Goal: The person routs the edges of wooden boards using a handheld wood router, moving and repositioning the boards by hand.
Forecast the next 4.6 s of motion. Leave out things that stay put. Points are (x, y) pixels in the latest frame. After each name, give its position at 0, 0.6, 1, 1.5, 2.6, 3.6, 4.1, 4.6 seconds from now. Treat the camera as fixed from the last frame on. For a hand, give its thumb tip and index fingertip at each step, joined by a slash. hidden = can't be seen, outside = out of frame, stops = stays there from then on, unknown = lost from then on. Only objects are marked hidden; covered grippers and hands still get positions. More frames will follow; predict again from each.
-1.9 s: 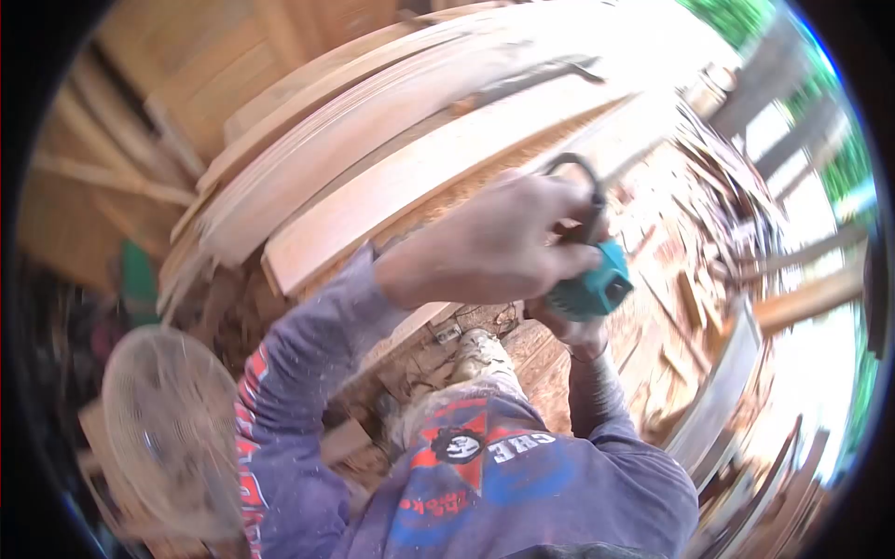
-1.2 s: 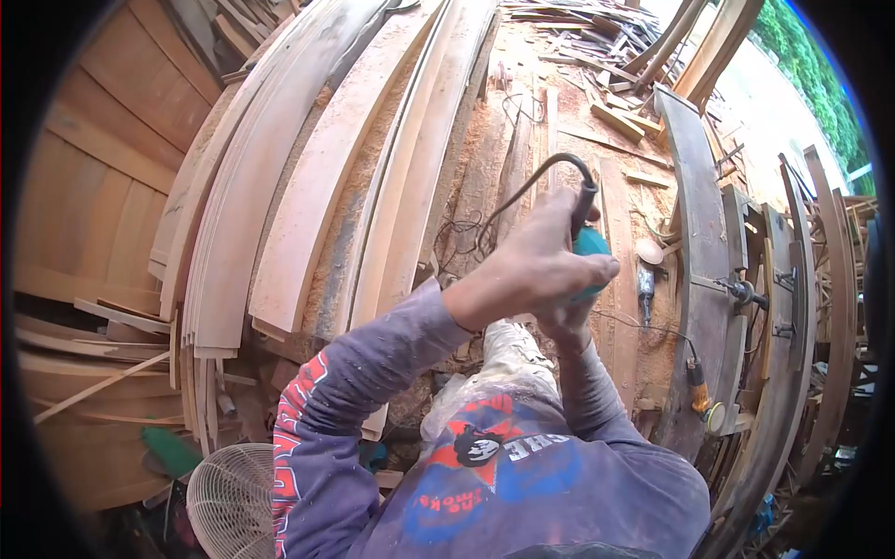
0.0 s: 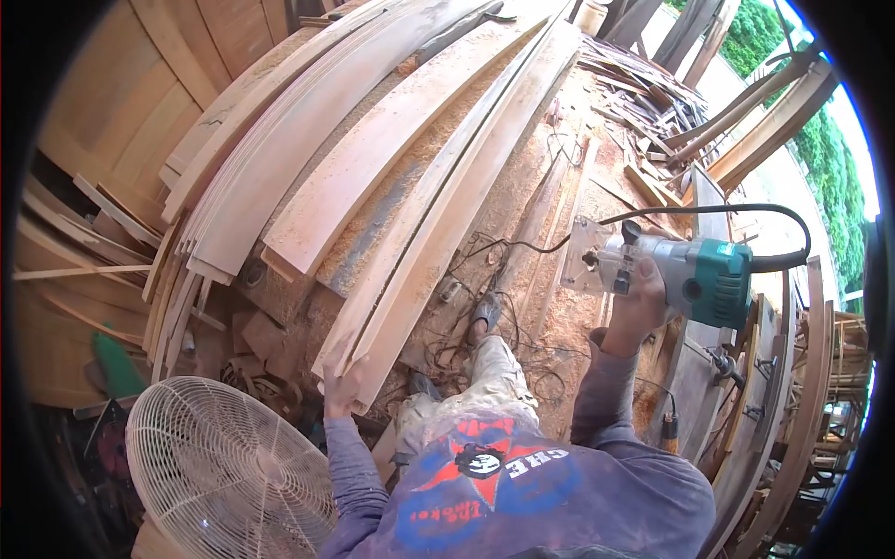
teal handheld wood router: (674, 274) (543, 252) (456, 249) (445, 252) (426, 211) (495, 116) (517, 89) (525, 74)
long grooved wooden board: (454, 175) (469, 170) (467, 168) (459, 180) (457, 169) (454, 176) (461, 162) (474, 146)
left hand: (366, 360)/(354, 334) (417, 278)/(417, 247) (410, 278)/(414, 248) (406, 290)/(413, 247) (409, 285)/(413, 245) (422, 274)/(417, 242) (421, 274)/(418, 243) (416, 281)/(418, 252)
right hand: (640, 261)/(677, 237) (502, 246)/(535, 221) (421, 244)/(459, 211) (414, 244)/(458, 209) (405, 206)/(415, 193) (468, 122)/(479, 115) (485, 93)/(498, 90) (509, 68)/(511, 68)

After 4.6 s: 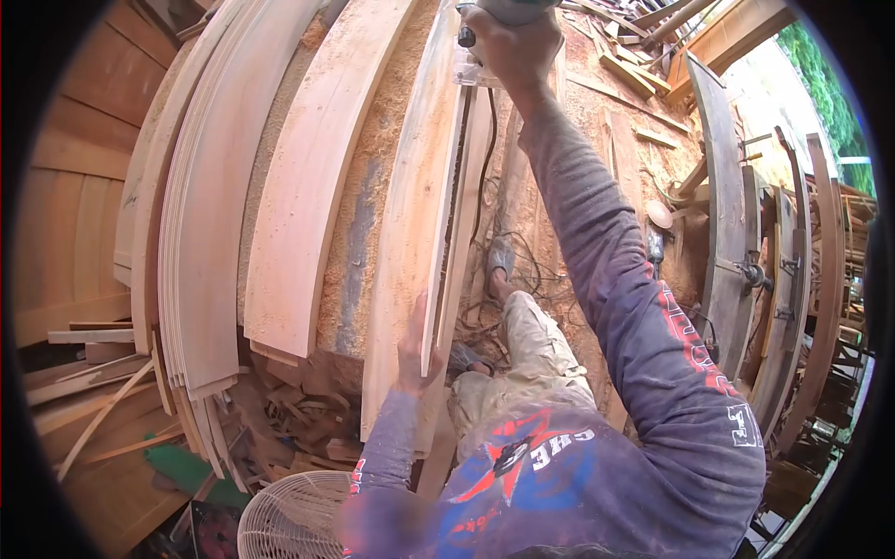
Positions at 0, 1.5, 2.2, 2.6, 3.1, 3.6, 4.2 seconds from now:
teal handheld wood router: (503, 11) outside outside outside outside outside outside
long grooved wooden board: (447, 133) (448, 104) (453, 42) (450, 59) (469, 57) (470, 72) (474, 61)
left hand: (433, 332)/(423, 300) (439, 335)/(415, 296) (439, 342)/(416, 305) (435, 342)/(412, 310) (436, 340)/(415, 299) (445, 366)/(427, 334) (443, 303)/(421, 291)
right hand: (473, 7)/(476, 5) outside outside outside outside outside outside

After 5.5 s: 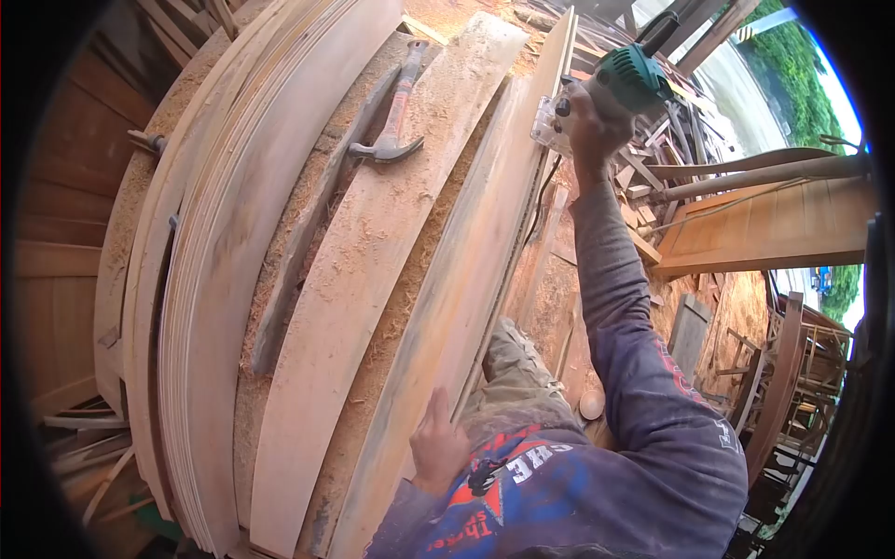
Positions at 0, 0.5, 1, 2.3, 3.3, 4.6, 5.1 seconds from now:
teal handheld wood router: (618, 87) (612, 28) (616, 17) (619, 41) (616, 21) (618, 41) (619, 2)
long grooved wooden board: (482, 286) (488, 249) (516, 208) (496, 260) (492, 249) (492, 249) (485, 252)
left hand: (455, 426)/(438, 390) (456, 426)/(441, 389) (509, 307)/(489, 274) (473, 383)/(459, 339) (479, 386)/(462, 339) (475, 379)/(461, 334) (480, 374)/(462, 335)
right hand: (577, 88)/(583, 84) (580, 30)/(585, 29) (588, 18)/(594, 15) (583, 42)/(589, 40) (587, 18)/(598, 14) (584, 41)/(588, 39) outside

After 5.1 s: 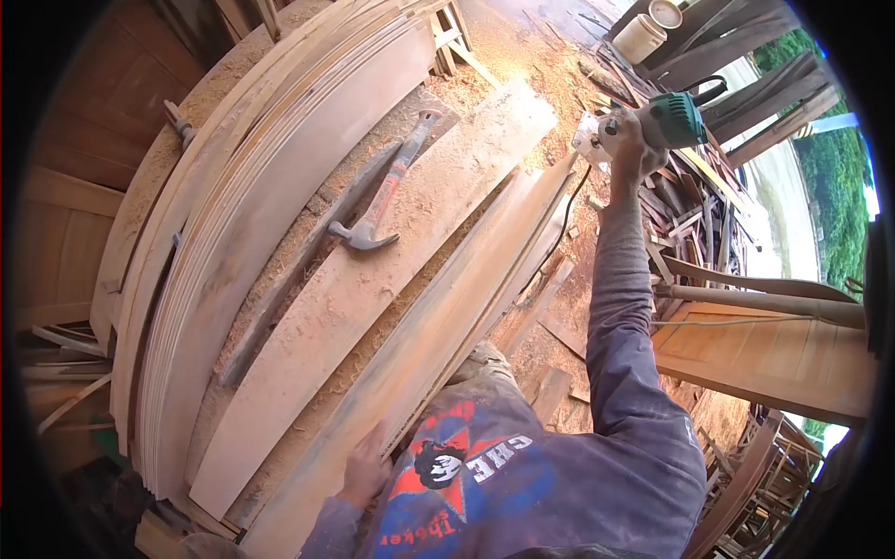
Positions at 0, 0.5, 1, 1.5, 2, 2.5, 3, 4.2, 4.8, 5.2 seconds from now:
teal handheld wood router: (657, 126) (639, 123) (631, 125) (626, 169) (576, 265) (527, 347) (530, 339) (425, 446) (389, 479) (349, 513)
long grooved wooden board: (427, 356) (421, 359) (425, 363) (422, 367) (408, 388) (382, 421) (392, 422) (382, 436) (354, 466) (389, 423)
left hand: (387, 455)/(381, 423) (389, 455)/(380, 424) (383, 450)/(382, 423) (390, 455)/(381, 426) (394, 454)/(382, 426) (352, 499)/(338, 486) (366, 479)/(353, 477) (372, 466)/(354, 461) (340, 494)/(323, 492) (339, 492)/(322, 492)
right hand: (629, 111)/(636, 109) (602, 114)/(618, 109) (592, 122)/(601, 120) (582, 160)/(593, 157) (521, 264)/(537, 254) (471, 344)/(484, 337) (477, 346)/(497, 331) (383, 451)/(396, 442) (354, 476)/(350, 478) (345, 521)/(331, 501)

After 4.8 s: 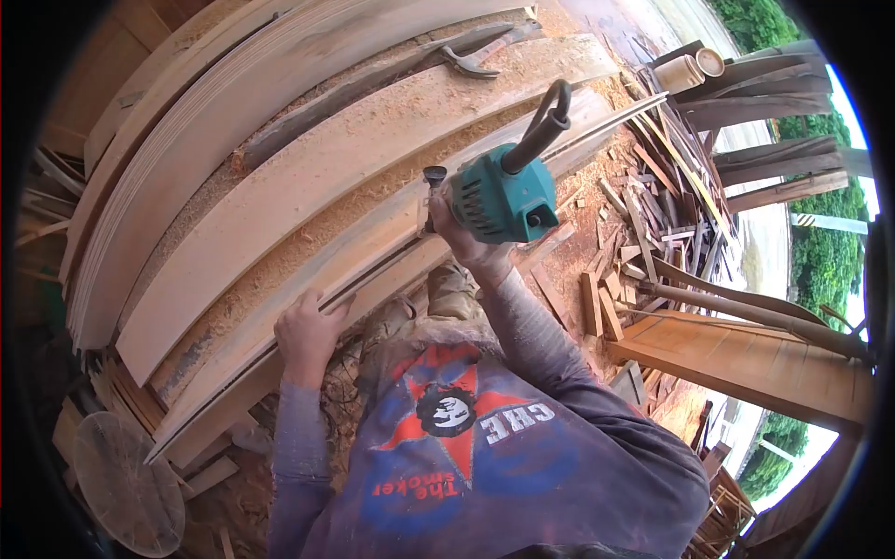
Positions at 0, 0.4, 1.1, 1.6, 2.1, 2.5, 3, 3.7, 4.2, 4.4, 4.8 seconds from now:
teal handheld wood router: (496, 196) (414, 247) (505, 194) (373, 276) (251, 365) (201, 373) (269, 354) (334, 297) (203, 409) (182, 426) (158, 445)
long grooved wooden board: (387, 259) (452, 211) (351, 286) (285, 335) (228, 377) (216, 393) (262, 350) (267, 341) (217, 388) (205, 409) (190, 421)
left hand: (350, 301)/(323, 298) (348, 300)/(320, 301) (312, 331)/(291, 321) (256, 370)/(235, 371) (205, 410)/(185, 414) (202, 409)/(182, 411) (206, 410)/(185, 415) (203, 416)/(181, 416) (173, 443)/(155, 445) (164, 453)/(150, 456) (166, 447)/(150, 452)
right hand: (436, 203)/(444, 186) (392, 275)/(409, 205) (457, 229)/(448, 190) (340, 315)/(314, 270) (250, 386)/(219, 348) (225, 411)/(200, 396) (272, 384)/(231, 359) (326, 333)/(286, 280) (222, 427)/(179, 392) (200, 443)/(167, 406) (178, 460)/(154, 437)

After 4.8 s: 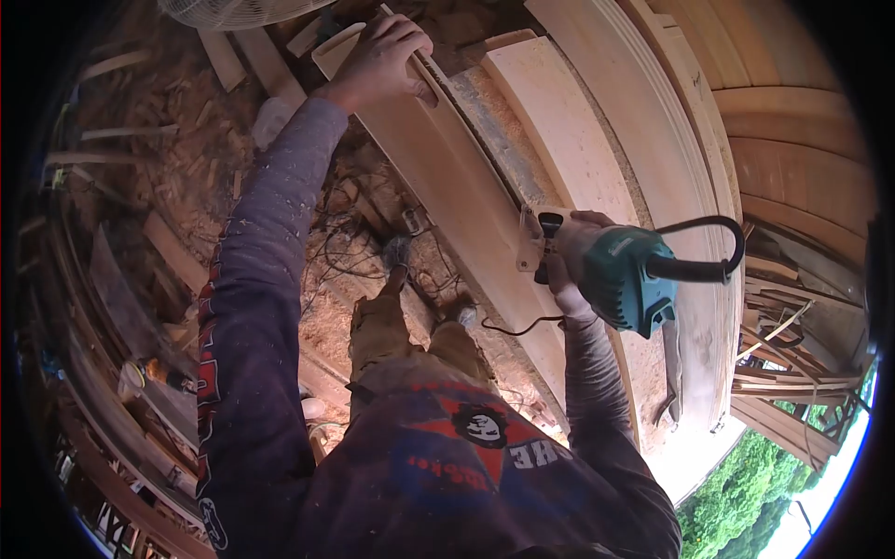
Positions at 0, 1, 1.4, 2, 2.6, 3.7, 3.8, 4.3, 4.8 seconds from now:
teal handheld wood router: (610, 268) (643, 409) (642, 406) (571, 193) (630, 408) (533, 101) (515, 77) outside outside
long grooved wooden board: (506, 210) (526, 256) (520, 247) (539, 302) (510, 258) (452, 115) (437, 98) (455, 97) (470, 107)
left hand: (428, 95)/(425, 49) (416, 83)/(421, 46) (423, 88)/(431, 47) (409, 74)/(429, 41) (409, 82)/(433, 40) (409, 69)/(397, 27) (409, 67)/(397, 26) (410, 66)/(394, 27) (409, 68)/(391, 31)
right hand: (548, 260)/(582, 211) (606, 390)/(650, 371) (603, 384)/(649, 370) (544, 231)/(606, 180) (601, 375)/(641, 364) (459, 105)/(505, 61) (442, 83)/(484, 39) (377, 0)/outside outside

